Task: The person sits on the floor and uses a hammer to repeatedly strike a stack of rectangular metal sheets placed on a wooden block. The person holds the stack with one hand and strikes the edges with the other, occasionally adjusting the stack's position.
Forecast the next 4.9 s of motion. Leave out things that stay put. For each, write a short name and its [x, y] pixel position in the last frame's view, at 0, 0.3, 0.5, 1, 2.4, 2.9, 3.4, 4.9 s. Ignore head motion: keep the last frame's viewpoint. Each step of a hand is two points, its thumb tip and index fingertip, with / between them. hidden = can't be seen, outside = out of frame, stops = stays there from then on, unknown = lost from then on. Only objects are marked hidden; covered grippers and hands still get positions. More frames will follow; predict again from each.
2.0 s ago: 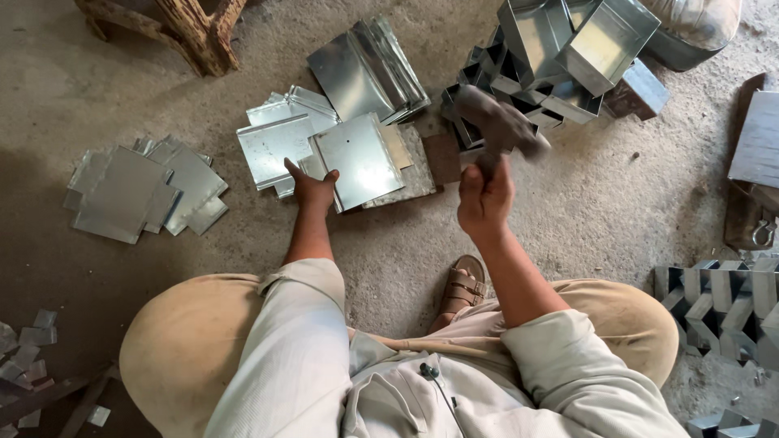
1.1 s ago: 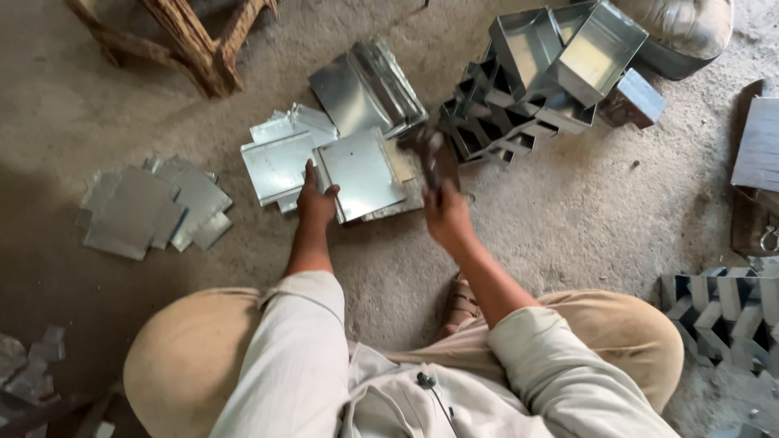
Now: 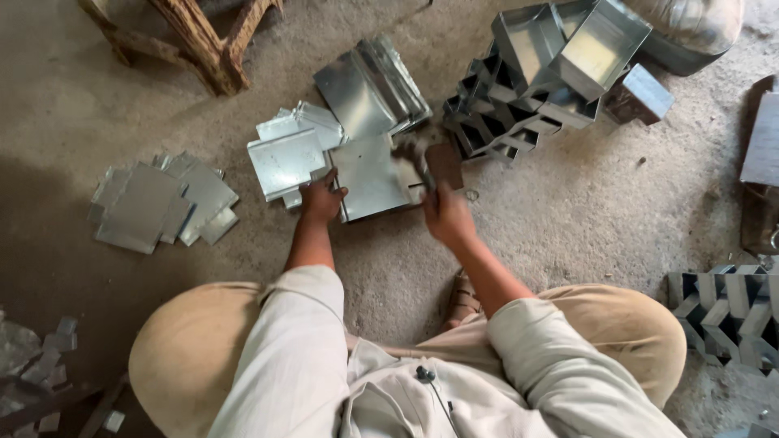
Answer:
ball-peen hammer: [420, 167] [520, 151] [413, 180] [455, 164] [456, 107] [419, 117] [419, 135] [448, 125]
left hand: [347, 190]/[336, 166] [348, 192]/[338, 164] [346, 190]/[335, 163] [346, 193]/[338, 169] [342, 197]/[334, 172] [339, 196]/[331, 171] [345, 199]/[337, 175] [348, 207]/[332, 174]
right hand: [424, 195]/[433, 189] [480, 166]/[480, 162] [427, 195]/[433, 191] [442, 185]/[448, 189] [451, 148]/[456, 145] [425, 165]/[432, 162] [424, 173]/[431, 168] [427, 153]/[437, 143]

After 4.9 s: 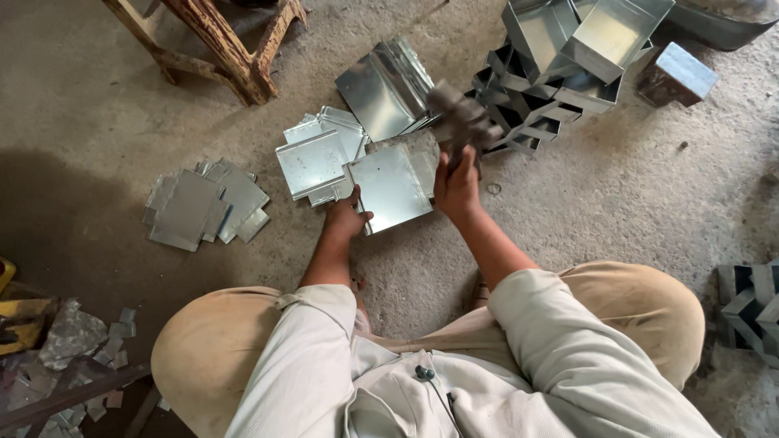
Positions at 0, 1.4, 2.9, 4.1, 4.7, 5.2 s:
ball-peen hammer: [460, 131] [439, 111] [511, 106] [495, 182] [480, 180] [527, 165]
notched metal sheet: [391, 187] [383, 179] [386, 184] [373, 173] stops
left hand: [371, 217]/[356, 186] [364, 208]/[347, 179] [423, 184]/[412, 161] [350, 186]/[321, 191] stops
right hand: [440, 160]/[450, 150] [445, 168]/[450, 157] [493, 166]/[501, 168] [459, 190]/[459, 169] [451, 198]/[450, 189] [485, 181]/[481, 179]

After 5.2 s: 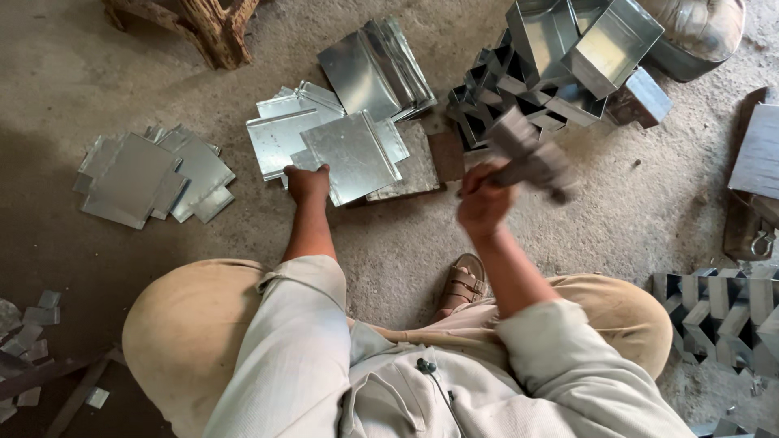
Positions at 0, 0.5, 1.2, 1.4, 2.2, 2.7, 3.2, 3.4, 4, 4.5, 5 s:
ball-peen hammer: [517, 165] [520, 147] [429, 171] [431, 145] [525, 168] [523, 147] [511, 122] [427, 170] [419, 180] [421, 180] [455, 169]
notched metal sheet: [349, 157] [351, 159] [352, 159] [354, 161] [355, 162] [359, 162] [360, 168] [360, 164] [362, 169] stops
right hand: [475, 177]/[470, 175] [473, 168]/[468, 165] [434, 193]/[437, 191] [436, 180]/[442, 184] [481, 179]/[479, 171] [474, 168]/[475, 169] [477, 161]/[476, 162] [432, 193]/[438, 182] [430, 206]/[437, 200] [432, 195]/[438, 183] [444, 190]/[448, 184]

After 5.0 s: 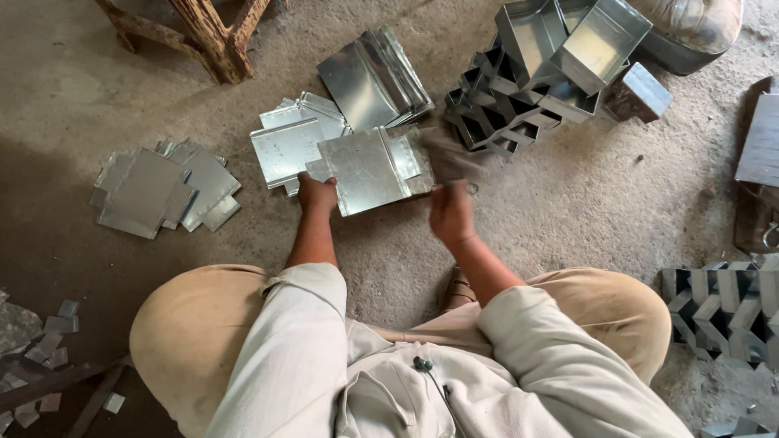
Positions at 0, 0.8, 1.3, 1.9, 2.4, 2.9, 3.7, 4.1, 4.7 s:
ball-peen hammer: [448, 165] [428, 130] [414, 151] [424, 132] [413, 165] [427, 158] [423, 128] [411, 159] [429, 138]
right hand: [439, 186]/[442, 180] [431, 167]/[437, 161] [424, 187]/[432, 175] [432, 178]/[436, 163] [429, 200]/[432, 181] [442, 205]/[440, 193] [433, 174]/[438, 159] [429, 197]/[432, 177] [429, 191]/[434, 178]

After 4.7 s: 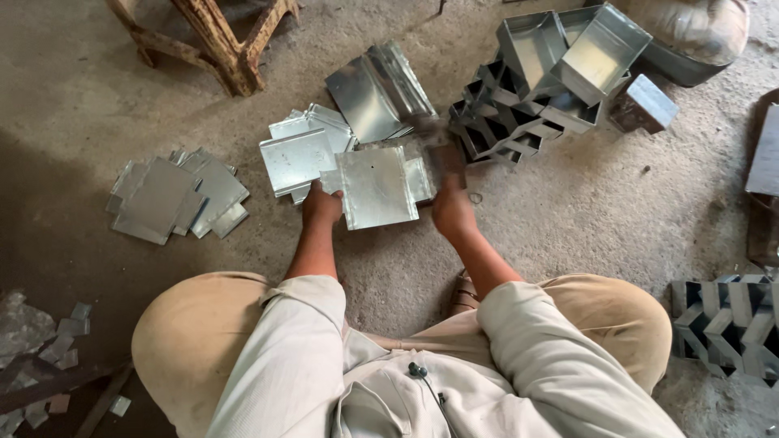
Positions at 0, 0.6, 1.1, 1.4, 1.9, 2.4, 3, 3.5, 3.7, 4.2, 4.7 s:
ball-peen hammer: [436, 146] [434, 151] [451, 103] [426, 136] [414, 164] [464, 153] [423, 189] [420, 186] [432, 151] [438, 139] [442, 131]
notched metal sheet: [377, 187] [374, 188] [374, 189] [367, 182] stops
left hand: [339, 194]/[317, 182] [337, 195]/[313, 182] [336, 195]/[315, 188] [332, 191]/[310, 187] [328, 186]/[309, 184] [332, 177]/[311, 172] [322, 173]/[303, 166] stops
right hand: [436, 198]/[441, 186] [436, 183]/[443, 175] [440, 172]/[448, 159] [439, 191]/[446, 175] [437, 208]/[442, 193] [450, 166]/[458, 171] [435, 192]/[440, 194] [429, 188]/[436, 188] [432, 170]/[437, 175] [437, 162]/[438, 164] [439, 155]/[440, 161]

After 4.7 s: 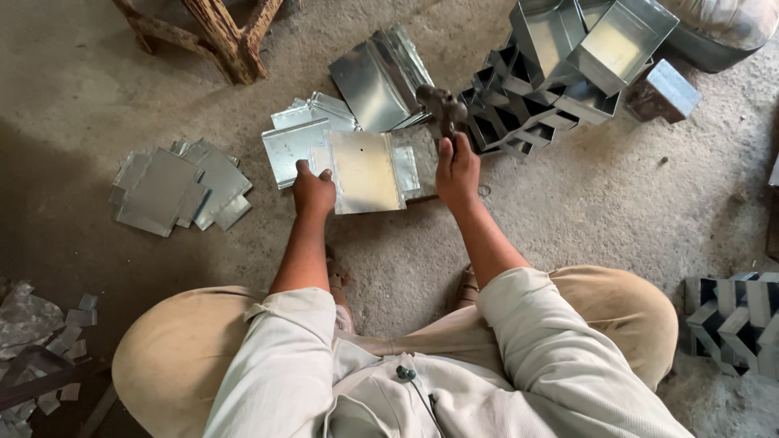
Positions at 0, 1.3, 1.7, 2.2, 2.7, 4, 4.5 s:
ball-peen hammer: [447, 122] [463, 161] [479, 160] [477, 138] [437, 180] [467, 133] [455, 134]
notched metal sheet: [366, 172] [374, 125] [381, 177] [380, 171] [375, 163] [373, 169] [376, 172]
left hand: [327, 172]/[307, 164] [339, 156]/[332, 146] [336, 201]/[330, 172] [351, 182]/[337, 186] [351, 170]/[321, 177] [347, 179]/[318, 181] [348, 181]/[315, 179]
right hand: [444, 147]/[445, 152] [462, 167]/[458, 192] [479, 165]/[471, 186] [480, 152]/[473, 171] [450, 202]/[452, 199] [466, 169]/[468, 166] [457, 163]/[461, 163]

